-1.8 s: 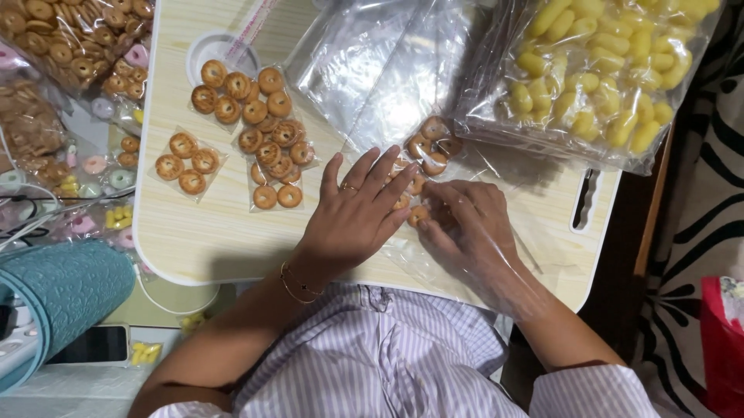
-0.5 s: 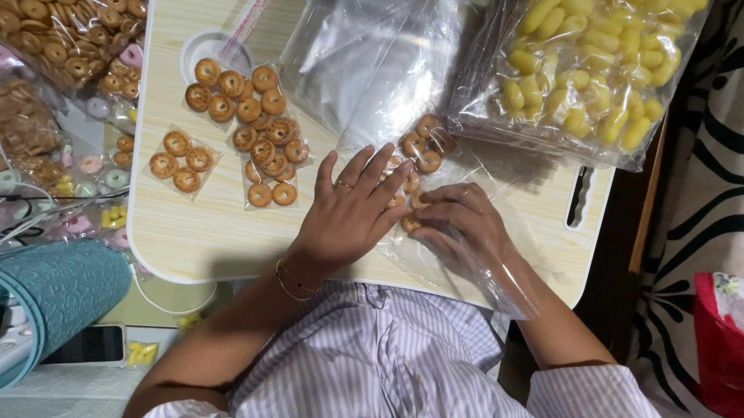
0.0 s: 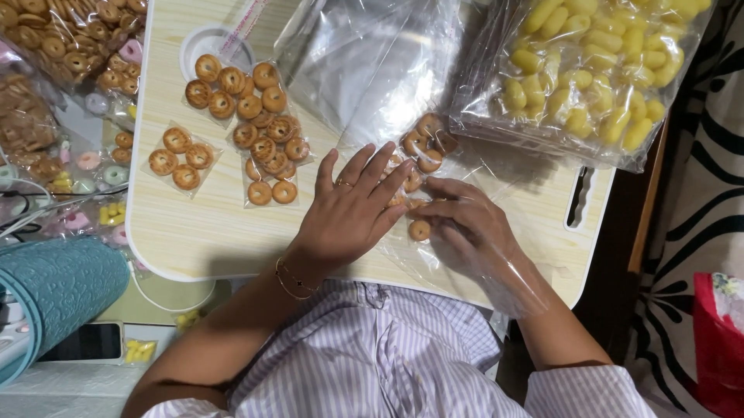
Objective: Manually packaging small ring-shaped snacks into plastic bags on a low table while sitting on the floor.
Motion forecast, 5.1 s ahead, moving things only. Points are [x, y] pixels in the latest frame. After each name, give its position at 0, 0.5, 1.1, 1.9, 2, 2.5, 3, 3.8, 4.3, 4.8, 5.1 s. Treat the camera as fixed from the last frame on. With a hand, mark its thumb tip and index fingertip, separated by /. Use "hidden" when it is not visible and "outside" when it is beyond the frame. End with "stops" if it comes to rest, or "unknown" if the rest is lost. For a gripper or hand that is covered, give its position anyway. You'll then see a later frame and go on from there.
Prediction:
small packet of four ring biscuits: [423, 221] [423, 221] [423, 225] [426, 223] [426, 224] [422, 223] [421, 229] [419, 214] [415, 218] [410, 214] [409, 206]
right hand: [435, 221]/[422, 211] [432, 222]/[422, 213] [446, 229]/[428, 225] [434, 228]/[421, 218] [433, 228]/[422, 217] [432, 226]/[425, 216] [418, 258]/[418, 218] [431, 212]/[434, 206] [428, 228]/[422, 222] [413, 238]/[411, 218] [409, 228]/[412, 203]

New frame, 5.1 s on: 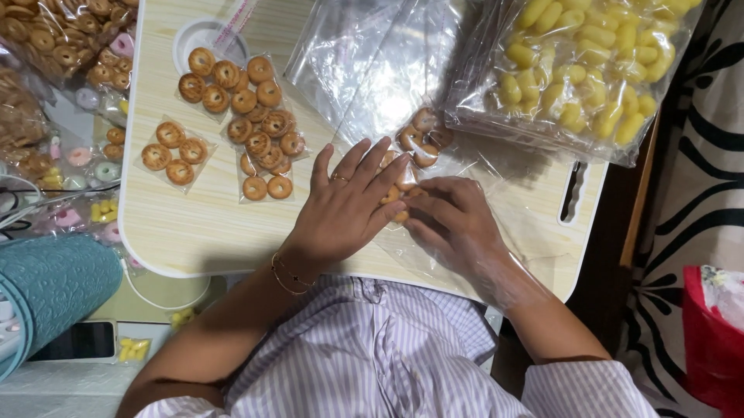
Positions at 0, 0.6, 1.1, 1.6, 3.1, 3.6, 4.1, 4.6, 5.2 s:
small packet of four ring biscuits: [405, 203] [401, 195] [401, 194] [395, 182] [393, 180] [397, 178] stops
left hand: [404, 207]/[406, 157] [395, 200]/[405, 156] [400, 203]/[405, 155] [401, 205]/[405, 155] [382, 200]/[404, 154] [374, 195]/[398, 149] [370, 187]/[398, 146] [368, 187]/[394, 143] [390, 193]/[403, 158]
right hand: [405, 225]/[408, 200] [408, 223]/[413, 207] [407, 221]/[410, 209] [398, 232]/[395, 201] [398, 229]/[396, 199] [409, 230]/[401, 189] [415, 215]/[411, 195] [418, 208]/[415, 194] [409, 221]/[404, 201]

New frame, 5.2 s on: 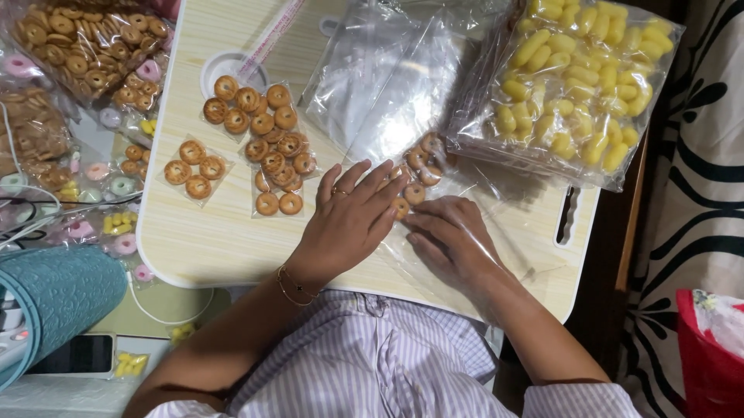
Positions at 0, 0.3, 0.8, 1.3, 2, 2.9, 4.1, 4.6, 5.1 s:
small packet of four ring biscuits: [194, 170] [194, 170] [194, 170] [194, 170] [194, 170] [194, 170] hidden [188, 160] [342, 172]
left hand: [393, 211]/[405, 179] [399, 219]/[405, 179] [394, 218]/[404, 174] [380, 214]/[404, 171] [375, 214]/[403, 182] [379, 215]/[401, 175] [242, 152]/[231, 106] [191, 168]/[187, 149] [315, 163]/[343, 156]
right hand: [410, 237]/[405, 219] [408, 240]/[403, 217] [411, 241]/[405, 214] [411, 235]/[410, 211] [412, 235]/[408, 208] [553, 305]/[534, 269] [596, 218]/[598, 213] [600, 221]/[602, 215] [661, 252]/[670, 246]

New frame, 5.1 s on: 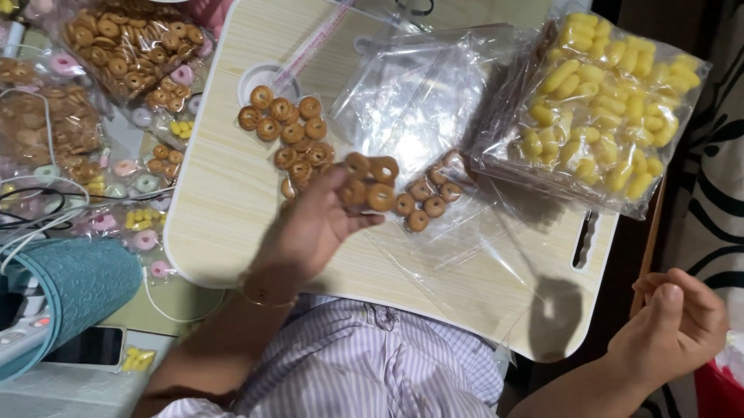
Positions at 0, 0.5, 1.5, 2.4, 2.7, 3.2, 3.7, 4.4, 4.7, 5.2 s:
small packet of four ring biscuits: [369, 182] [469, 277] [601, 307] [478, 275] [451, 262] [437, 254] [431, 253] [431, 253] [429, 252] [427, 246]
left hand: [344, 172]/[369, 167] [467, 296]/[475, 277] [437, 265]/[431, 264] [401, 237]/[408, 199] [399, 234]/[409, 197] [401, 235]/[416, 205] [401, 231]/[414, 205] [403, 232]/[417, 206] [403, 232]/[415, 205] [401, 229]/[411, 203]
right hand: [674, 281]/[682, 276] [482, 292]/[493, 265] [629, 307]/[638, 291] [474, 299]/[474, 276] [456, 294]/[441, 271] [446, 271]/[434, 249] [441, 261]/[417, 241] [444, 263]/[416, 238] [447, 263]/[416, 236] [438, 261]/[414, 232]

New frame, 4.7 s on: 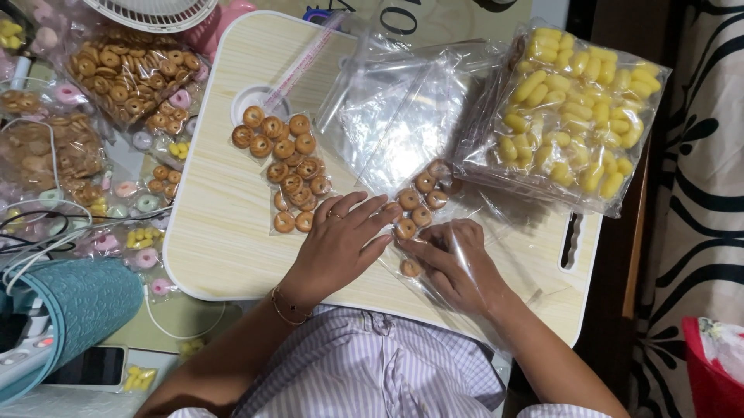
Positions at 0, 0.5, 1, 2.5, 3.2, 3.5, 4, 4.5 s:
small packet of four ring biscuits: [416, 258] [413, 252] [426, 234] [431, 218] [427, 223] [428, 229] [415, 257] [420, 267]
large clear plastic bag: [456, 252] [455, 250] [461, 233] [461, 217] [459, 221] [459, 226] [452, 249] [460, 256]
left hand: [389, 239]/[400, 212] [387, 236]/[396, 211] [403, 221]/[406, 193] [393, 208]/[402, 185] [392, 210]/[402, 186] [395, 216]/[401, 191] [389, 242]/[396, 214] [388, 249]/[394, 239]
right hand: [433, 267]/[402, 242] [425, 266]/[401, 238] [451, 250]/[417, 231] [456, 230]/[430, 213] [449, 236]/[423, 217] [449, 242]/[422, 222] [418, 270]/[417, 252] [441, 287]/[426, 270]

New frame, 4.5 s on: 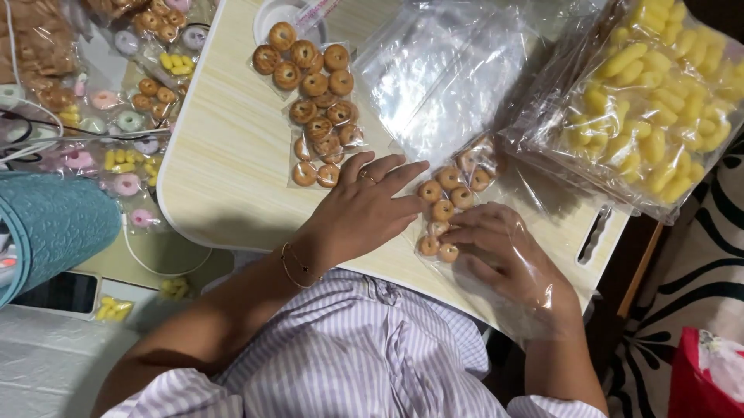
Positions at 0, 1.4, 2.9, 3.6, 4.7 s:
small packet of four ring biscuits: [442, 238] [443, 207] [431, 227] [430, 216] [431, 213]
large clear plastic bag: [489, 235] [494, 220] [488, 240] [489, 238] [488, 244]
left hand: [410, 213]/[418, 203] [435, 206]/[457, 179] [422, 235]/[447, 199] [422, 240]/[447, 190] [425, 233]/[443, 180]
right hand: [461, 263]/[447, 242] [457, 230]/[463, 210] [437, 246]/[449, 224] [432, 227]/[455, 227] [446, 221]/[438, 202]

